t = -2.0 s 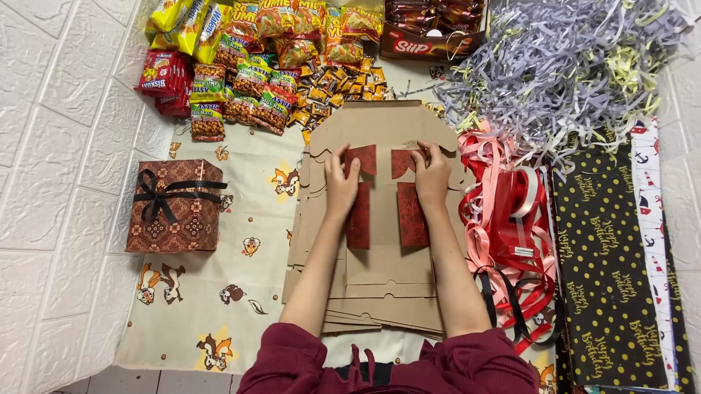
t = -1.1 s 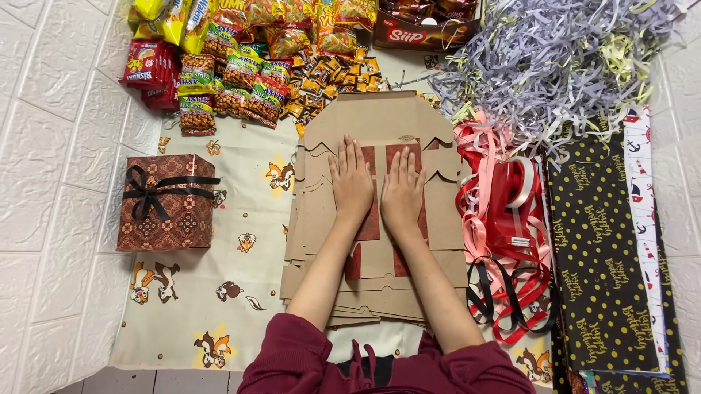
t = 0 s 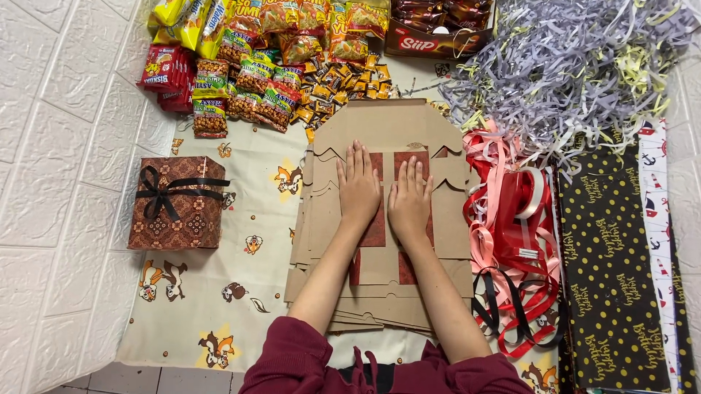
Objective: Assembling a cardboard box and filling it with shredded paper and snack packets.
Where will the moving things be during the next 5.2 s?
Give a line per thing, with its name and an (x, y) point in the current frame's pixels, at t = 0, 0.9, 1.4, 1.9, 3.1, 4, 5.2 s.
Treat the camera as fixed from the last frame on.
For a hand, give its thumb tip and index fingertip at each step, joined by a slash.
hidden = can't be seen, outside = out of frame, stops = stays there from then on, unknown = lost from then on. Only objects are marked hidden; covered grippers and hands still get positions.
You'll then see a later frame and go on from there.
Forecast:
right hand: (394, 186)/(404, 163) (394, 186)/(404, 163) (394, 187)/(404, 163) (394, 187)/(403, 163) (393, 214)/(396, 191) stops

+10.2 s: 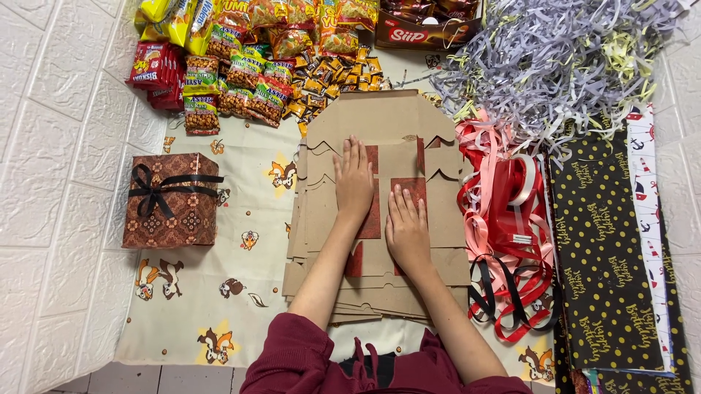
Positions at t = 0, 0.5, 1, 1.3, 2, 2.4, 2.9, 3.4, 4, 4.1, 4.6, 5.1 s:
brown cardboard box blank with red flaps: (384, 208) (381, 186) stops
left hand: (370, 165)/(361, 143) (359, 179)/(360, 160) (376, 188)/(370, 161) (375, 188)/(370, 161) (375, 189)/(368, 161) (375, 188)/(369, 161) (375, 189)/(369, 162) (396, 195)/(370, 162) (395, 195)/(370, 163) (394, 195)/(369, 163) (387, 190)/(370, 162) (388, 191)/(388, 167)
right hand: (389, 219)/(389, 194) (385, 196)/(387, 172) (384, 193)/(385, 169) (384, 195)/(386, 170) (383, 199)/(384, 174) (383, 215)/(382, 190) (377, 238)/(379, 211) (370, 275)/(375, 239) (388, 255)/(384, 257) (405, 228)/(396, 234) (425, 154)/(426, 131) (394, 162)/(402, 141)

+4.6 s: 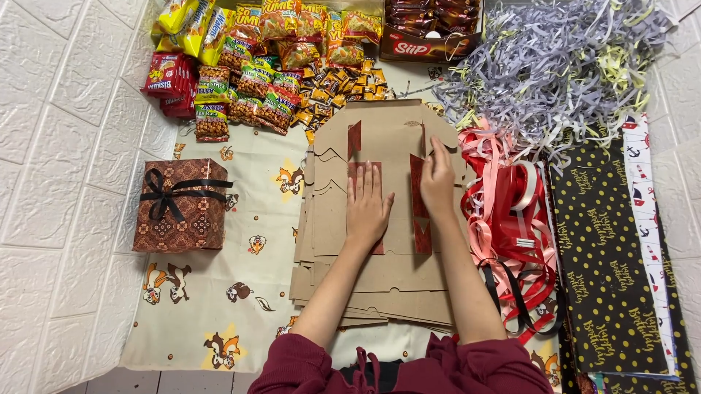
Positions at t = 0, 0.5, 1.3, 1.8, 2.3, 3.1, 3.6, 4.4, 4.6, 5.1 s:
brown cardboard box blank with red flaps: (389, 189) (388, 189) (389, 189) (391, 189) (389, 190) (389, 189) (390, 190) (391, 192) (391, 194) (395, 205)
left hand: (394, 194)/(377, 168) (394, 196)/(394, 172) (391, 194)/(375, 167) (378, 192)/(374, 168) (378, 149)/(363, 132) (382, 156)/(364, 132) (383, 156)/(364, 132) (361, 150)/(354, 137) (352, 157)/(358, 141) (340, 150)/(330, 129)
right hand: (430, 160)/(432, 137) (399, 168)/(408, 147) (400, 183)/(407, 163) (400, 183)/(407, 161) (400, 183)/(407, 162) (413, 164)/(433, 134) (396, 176)/(409, 154) (431, 208)/(426, 191) (436, 201)/(438, 185) (436, 202)/(456, 164)

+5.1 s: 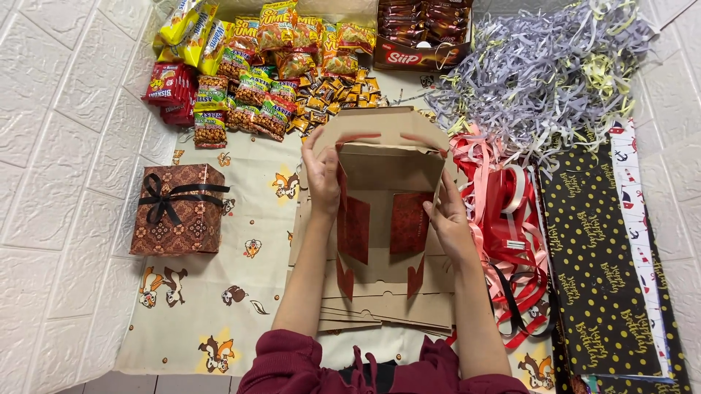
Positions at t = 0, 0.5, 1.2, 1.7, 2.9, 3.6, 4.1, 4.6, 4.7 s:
brown cardboard box blank with red flaps: (386, 206) (387, 196) (385, 195) (385, 196) (385, 194) (383, 196) (379, 193) (386, 190) (386, 190)
left hand: (331, 152)/(321, 132) (361, 171)/(349, 153) (379, 191)/(362, 168) (379, 192)/(362, 168) (373, 189)/(361, 167) (374, 225)/(345, 189) (318, 215)/(316, 206) (332, 218)/(331, 210) (338, 220)/(337, 212)
right hand: (426, 203)/(445, 166) (421, 198)/(426, 174) (392, 198)/(404, 175) (391, 198)/(404, 176) (401, 196)/(407, 177) (369, 295)/(365, 281) (342, 297)/(350, 257) (351, 273)/(348, 253) (352, 272)/(348, 251)

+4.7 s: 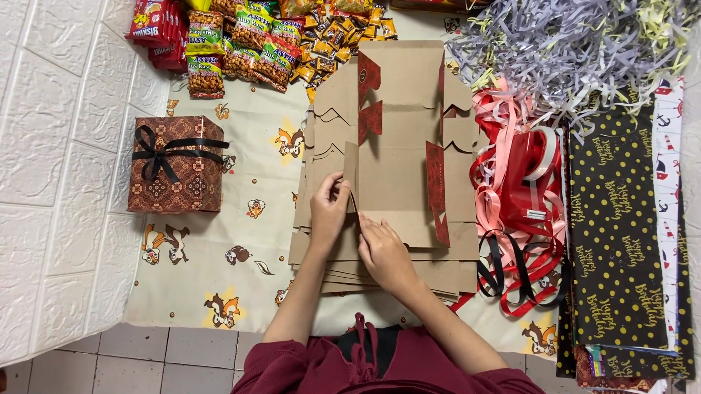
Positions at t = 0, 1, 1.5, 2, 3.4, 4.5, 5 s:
brown cardboard box blank with red flaps: (400, 152) (407, 149) (412, 148) (419, 148) (413, 140) (369, 165) (363, 170)
left hand: (347, 183)/(345, 174) (362, 185)/(360, 175) (371, 191)/(371, 178) (374, 192)/(375, 181) (368, 183)/(360, 149) (406, 182)/(425, 154) (405, 155)/(410, 155)
right hand: (360, 238)/(357, 216) (378, 228)/(373, 209) (381, 223)/(377, 205) (383, 217)/(380, 197) (431, 196)/(465, 154) (445, 192)/(427, 172) (479, 182)/(469, 166)

